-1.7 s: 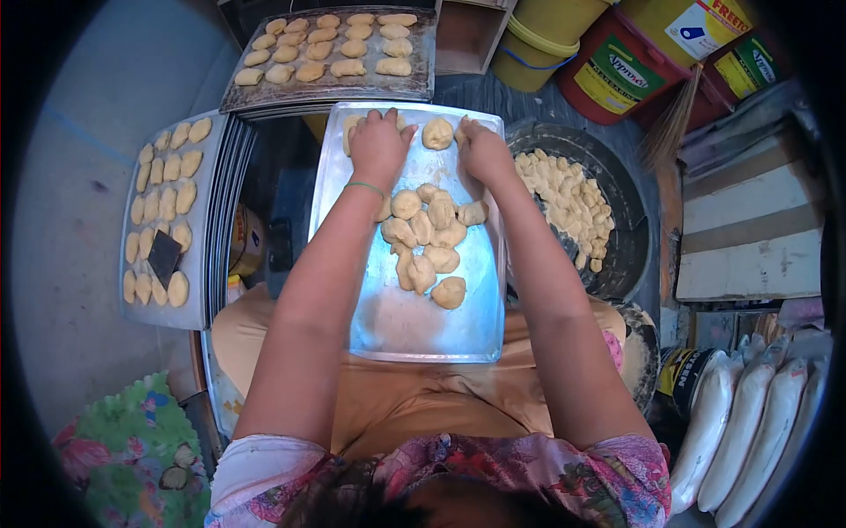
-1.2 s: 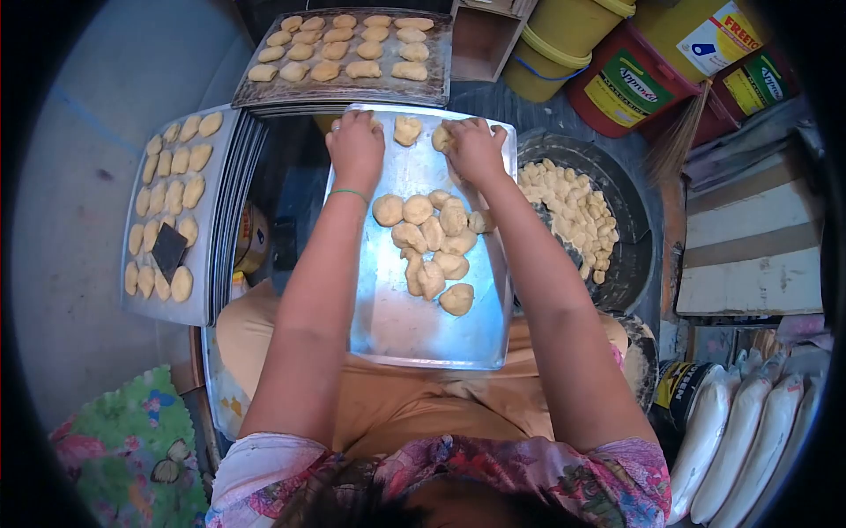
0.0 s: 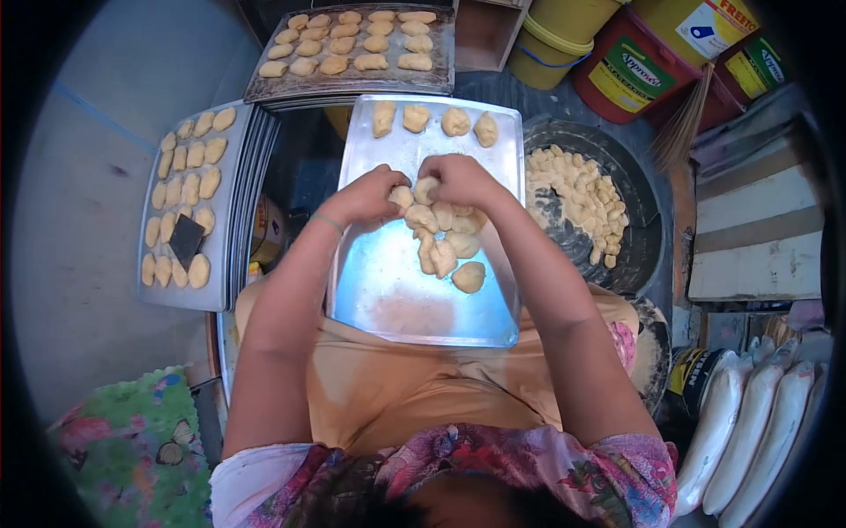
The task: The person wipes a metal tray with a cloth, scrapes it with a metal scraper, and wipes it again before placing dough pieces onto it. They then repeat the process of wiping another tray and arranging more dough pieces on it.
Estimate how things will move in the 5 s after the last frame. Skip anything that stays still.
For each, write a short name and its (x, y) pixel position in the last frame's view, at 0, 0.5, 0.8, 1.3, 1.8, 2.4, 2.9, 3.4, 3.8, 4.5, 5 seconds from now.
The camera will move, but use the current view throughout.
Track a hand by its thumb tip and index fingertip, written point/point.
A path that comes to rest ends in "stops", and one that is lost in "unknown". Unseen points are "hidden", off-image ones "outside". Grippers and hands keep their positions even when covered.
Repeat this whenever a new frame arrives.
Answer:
round dough piece: (400, 198) (413, 159) (419, 159) (413, 154) (411, 158) (411, 158) (411, 158) (412, 156) stops
tapered dough piece: (426, 190) (449, 179) (449, 161) stops
round dough piece: hidden (464, 200) (464, 200) (472, 192) (478, 171) (485, 169) stops
oval dough piece: (420, 218) (420, 218) (420, 218) hidden hidden (421, 224) (403, 209) (398, 212) (398, 212) (380, 200) (386, 196)
small dough piece: hidden hidden hidden hidden hidden (445, 212) (445, 212) (445, 212) (445, 212) (427, 209) (415, 207)
left hand: (399, 207)/(405, 180) (379, 165)/(380, 151) (412, 169)/(419, 158) (443, 183)/(454, 163) (441, 186)/(451, 167) (413, 232)/(415, 216) (410, 219)/(399, 201) (392, 190)/(380, 185) (383, 181)/(383, 155) (372, 181)/(373, 163) (385, 207)/(389, 188)
right hand: (431, 195)/(422, 172) (449, 184)/(451, 170) (449, 156)/(461, 143) (471, 183)/(480, 165) (476, 169)/(491, 159) (481, 149)/(495, 128) (446, 178)/(451, 144) (406, 173)/(409, 151) (411, 134)/(412, 110) (382, 212)/(392, 192) (419, 196)/(427, 185)

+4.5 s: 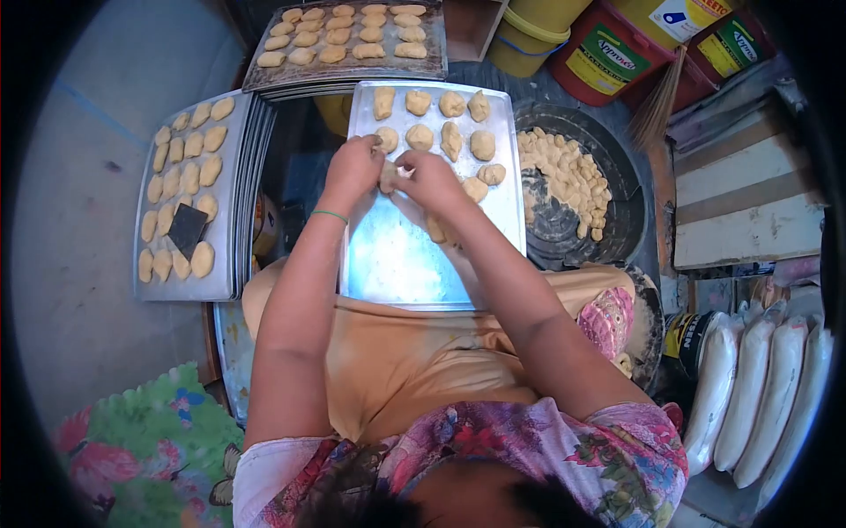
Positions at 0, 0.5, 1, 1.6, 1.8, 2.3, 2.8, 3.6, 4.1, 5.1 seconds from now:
plump dough piece: (473, 189) (473, 189) (473, 189) (466, 177) (463, 182) (453, 179) stops
oval dough piece: (451, 226) (451, 226) (451, 226) hidden hidden hidden (386, 224) (391, 220) (394, 218) (386, 219)
folded dough piece: (467, 212) (467, 212) (467, 212) (467, 212) (467, 212) (467, 212) (459, 216) (448, 222) stops
round dough piece: (474, 244) (474, 244) (474, 244) (474, 244) (474, 244) (474, 244) (474, 244) (480, 244) (484, 226) (482, 226)
left hand: (381, 156)/(379, 140) (395, 180)/(398, 162) (445, 188)/(451, 172) (467, 187)/(454, 177) (466, 210)/(452, 200) (456, 234)/(438, 222) (391, 224)/(384, 207) (401, 218)/(389, 200) (407, 222)/(395, 205) (494, 264)/(492, 235)
right hand: (393, 183)/(400, 166) (427, 168)/(433, 159) (495, 175)/(502, 160) (479, 187)/(495, 179) (483, 180)/(499, 173) (459, 193)/(459, 168) (467, 225)/(475, 204) (472, 258)/(481, 239) (486, 232)/(497, 219) (532, 220)/(545, 215)

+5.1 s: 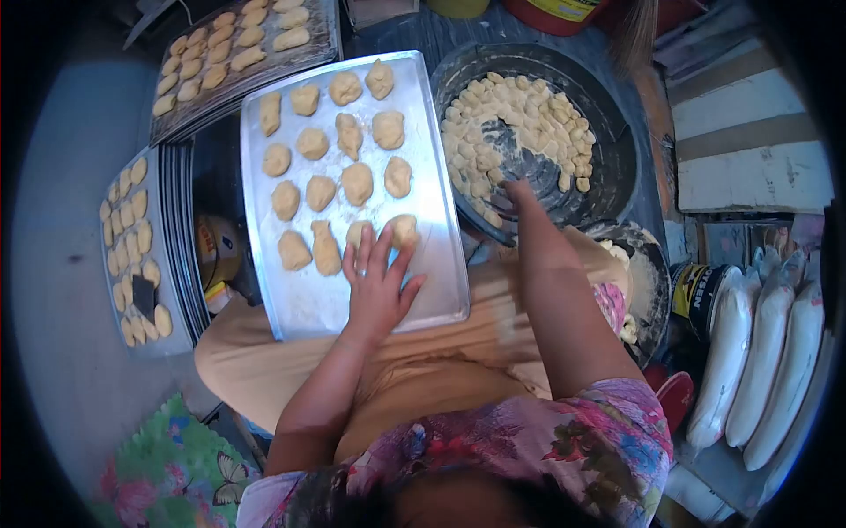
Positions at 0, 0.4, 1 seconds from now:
handful of floured dough pieces: (486, 156) (475, 153) (446, 130)
right hand: (499, 182)/(516, 172) (479, 170)/(480, 141) (490, 125)/(494, 121)

